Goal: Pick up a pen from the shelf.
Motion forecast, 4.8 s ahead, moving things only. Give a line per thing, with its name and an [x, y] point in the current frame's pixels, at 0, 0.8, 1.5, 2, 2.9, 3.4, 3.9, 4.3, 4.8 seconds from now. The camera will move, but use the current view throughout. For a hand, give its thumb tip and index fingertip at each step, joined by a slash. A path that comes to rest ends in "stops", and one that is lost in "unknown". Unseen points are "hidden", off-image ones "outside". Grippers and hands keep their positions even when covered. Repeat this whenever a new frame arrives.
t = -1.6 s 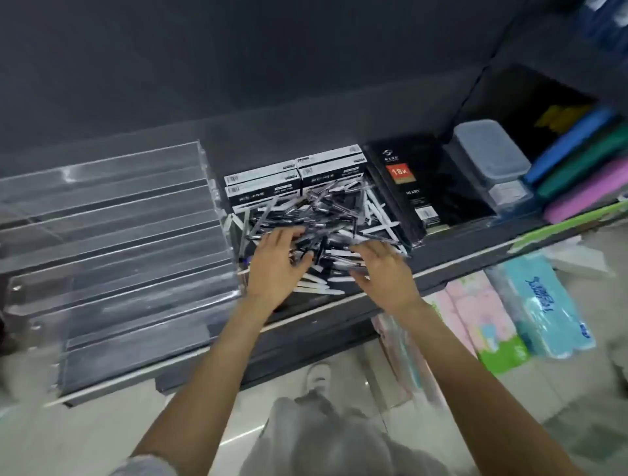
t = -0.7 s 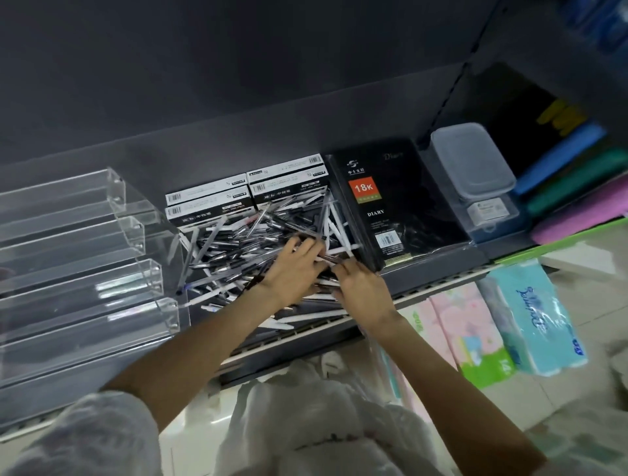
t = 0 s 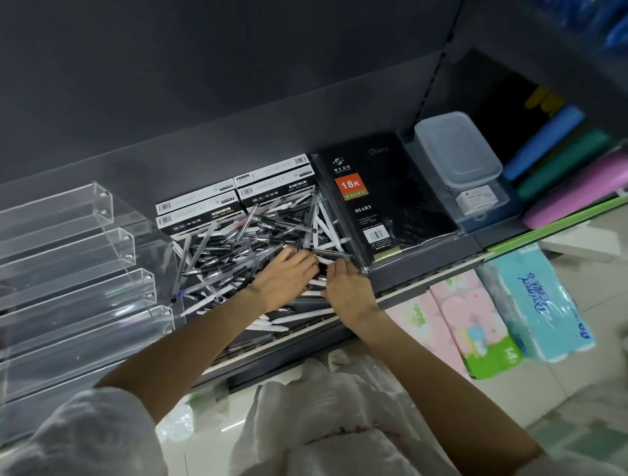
white pen with red mark: hidden [315, 245] [236, 191] [248, 236] [206, 258] [248, 262] [265, 263] [265, 268] [247, 246]
left hand: [300, 281]/[307, 266] [308, 253]/[312, 242] [245, 169]/[245, 154] [257, 214]/[256, 197] [219, 242]/[226, 221] [268, 257]/[286, 241] [287, 260]/[299, 252] [284, 261]/[297, 253] [255, 224]/[268, 208]
right hand: [325, 283]/[335, 268] [331, 263]/[341, 240] [299, 232]/[297, 224] [297, 219]/[303, 199] [318, 218]/[309, 211] [247, 231]/[247, 220] [245, 246]/[241, 244] [284, 162]/[280, 165] [302, 243]/[300, 240]

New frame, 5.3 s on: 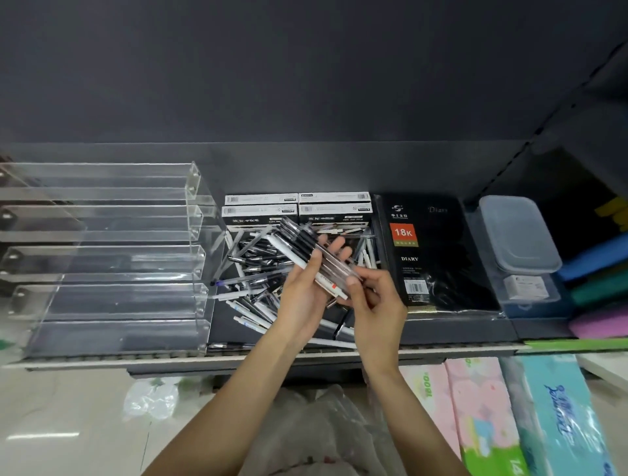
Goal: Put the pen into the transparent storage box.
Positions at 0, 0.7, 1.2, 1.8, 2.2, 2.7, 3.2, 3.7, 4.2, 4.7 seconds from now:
white pen with red mark: [305, 266] [90, 308] outside outside outside outside outside outside outside outside
clear pen with black cap: [322, 250] [120, 282] [52, 164] [67, 192] stops
clear pen with black cap: [317, 254] [118, 288] outside outside [7, 187] [66, 187] stops
clear pen with black cap: [313, 258] [120, 293] outside [3, 242] [13, 233] [15, 234] [18, 221] [76, 180] stops
clear pen with black cap: [310, 262] [119, 298] outside [5, 248] [13, 239] [16, 239] [24, 227] [30, 237] [28, 235] [78, 169]
left hand: [319, 251]/[331, 235] [104, 291]/[125, 289] outside outside outside outside outside outside outside outside/[1, 224]
right hand: [352, 276]/[352, 269] [142, 309]/[144, 304] [66, 172]/[70, 170] [17, 176]/[15, 177] [6, 187]/outside [61, 181]/[61, 179] outside [62, 170]/[61, 171] outside [66, 164]/[65, 163]

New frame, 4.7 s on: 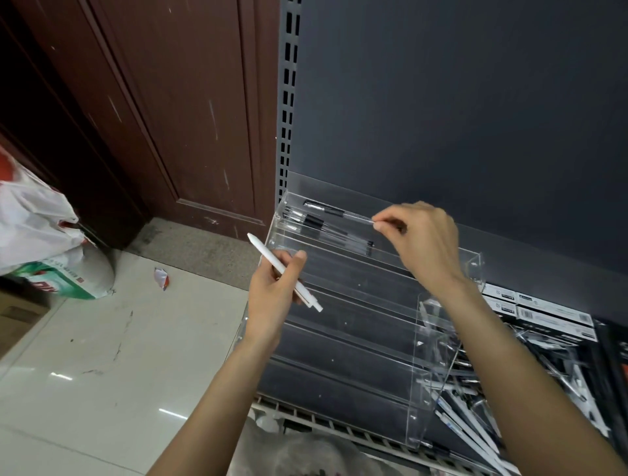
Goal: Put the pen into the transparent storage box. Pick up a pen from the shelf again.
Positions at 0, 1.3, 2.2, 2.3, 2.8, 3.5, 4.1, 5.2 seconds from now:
white pen with red mark: [285, 272] [455, 261] [419, 269] [419, 268] [425, 270] stops
clear pen with black cap: [344, 214] [324, 218] [324, 218] [324, 218] [324, 218] [324, 218] hidden hidden
left hand: [303, 252]/[300, 265] [366, 258]/[368, 234] [384, 261]/[392, 253] [383, 263]/[394, 252] [412, 277]/[421, 239] [493, 448]/[512, 418] [468, 430]/[490, 416] [511, 424]/[505, 397]
right hand: [376, 223]/[374, 222] [506, 273]/[501, 266] [471, 275]/[455, 272] [469, 278]/[451, 277] [496, 287]/[482, 261] outside outside/[556, 435] [556, 462]/[552, 424]

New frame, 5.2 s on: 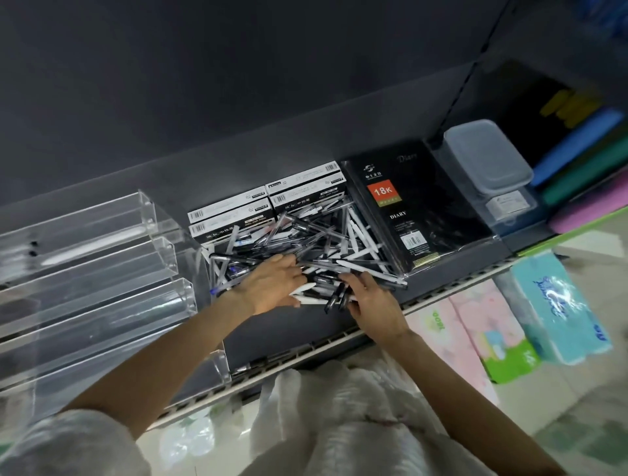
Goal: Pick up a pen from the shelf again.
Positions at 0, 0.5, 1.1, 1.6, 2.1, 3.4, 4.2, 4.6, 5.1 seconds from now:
white pen with blue mark: hidden [283, 272] [291, 237] [318, 256] [319, 271] [295, 272] [309, 284] [301, 272] [293, 261]
translucent pen with blue end: hidden hidden [325, 247] [333, 241] [329, 246] [367, 240] [306, 238] [321, 208] [302, 237]
clear pen with black grip: hidden hidden [279, 213] [306, 233] [307, 239] [305, 233] [306, 244] [306, 249] [296, 244]
left hand: [307, 298]/[305, 277] [304, 275]/[297, 260] [285, 200]/[296, 190] [313, 222]/[312, 200] [323, 239]/[330, 215] [315, 249]/[331, 237] [319, 255]/[332, 252] [312, 242]/[324, 238] [298, 228]/[314, 220]
right hand: [354, 299]/[343, 272] [354, 301]/[344, 274] [355, 263]/[347, 254] [348, 257]/[349, 252] [344, 277]/[347, 271] [396, 230]/[390, 226] [325, 229]/[322, 226] [316, 203]/[316, 193] [310, 238]/[298, 233]

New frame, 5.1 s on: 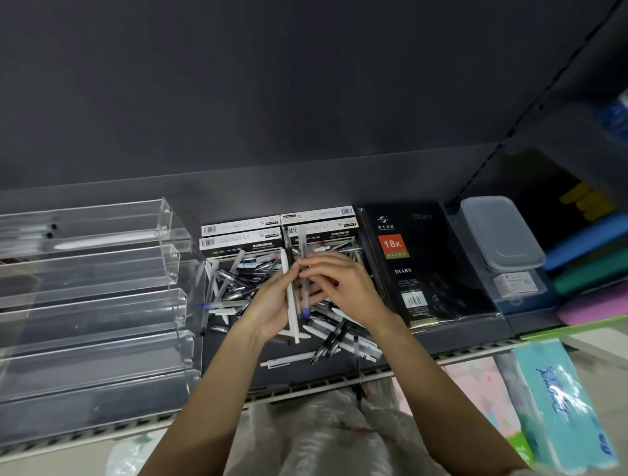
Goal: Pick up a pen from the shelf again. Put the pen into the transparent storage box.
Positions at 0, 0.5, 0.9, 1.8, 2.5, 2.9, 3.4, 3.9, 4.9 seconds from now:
white pen with blue mark: [290, 295] [287, 304] [291, 307] [306, 288] [268, 314] [197, 337] [137, 335] [53, 299] [21, 264]
translucent pen with blue end: [304, 273] [305, 284] [303, 301] [296, 293] [261, 318] [190, 343] [131, 337] [37, 306] [15, 273]
clear pen with black grip: [296, 279] [300, 272] [298, 274] [294, 277] [257, 302] [182, 325] [128, 227] [39, 208] outside
left hand: [302, 263]/[319, 259] [310, 282]/[325, 270] [317, 283]/[329, 280] [305, 283]/[317, 276] [260, 293]/[288, 300] [184, 324]/[211, 318] [122, 323]/[145, 314] [18, 294]/[39, 277] outside/[16, 260]
right hand: [311, 276]/[301, 268] [303, 246]/[297, 224] [302, 270]/[295, 264] [302, 257]/[306, 251] [263, 286]/[263, 285] [180, 309]/[180, 312] [109, 186]/[107, 194] [24, 214]/[19, 194] [9, 272]/[15, 259]

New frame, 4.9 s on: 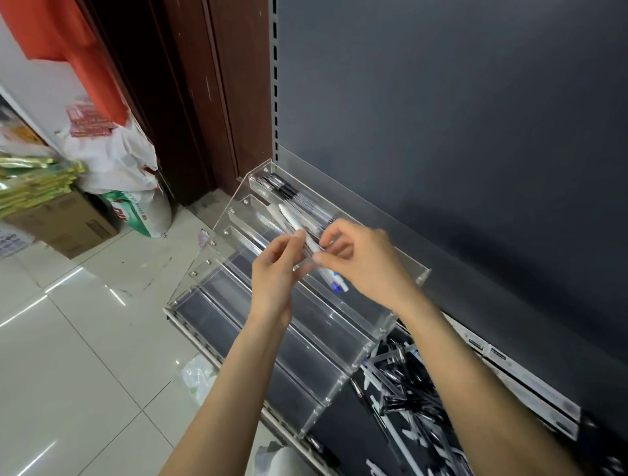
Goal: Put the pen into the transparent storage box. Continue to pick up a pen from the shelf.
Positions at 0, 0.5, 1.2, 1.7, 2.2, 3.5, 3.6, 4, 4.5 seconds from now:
white pen with blue mark: [313, 246] [355, 252] [366, 258] stops
translucent pen with blue end: [304, 248] [318, 254] [322, 262] [289, 346] [283, 362] [291, 363] stops
left hand: [303, 230]/[312, 240] [314, 241]/[320, 247] [324, 255]/[317, 253] [272, 314]/[274, 307] [272, 334]/[276, 332] outside outside outside/[401, 466] [370, 473]/[402, 449]
right hand: [312, 255]/[319, 247] [371, 257]/[373, 257] [346, 287]/[344, 272] [312, 372]/[305, 360] [313, 377]/[302, 368] outside outside outside outside

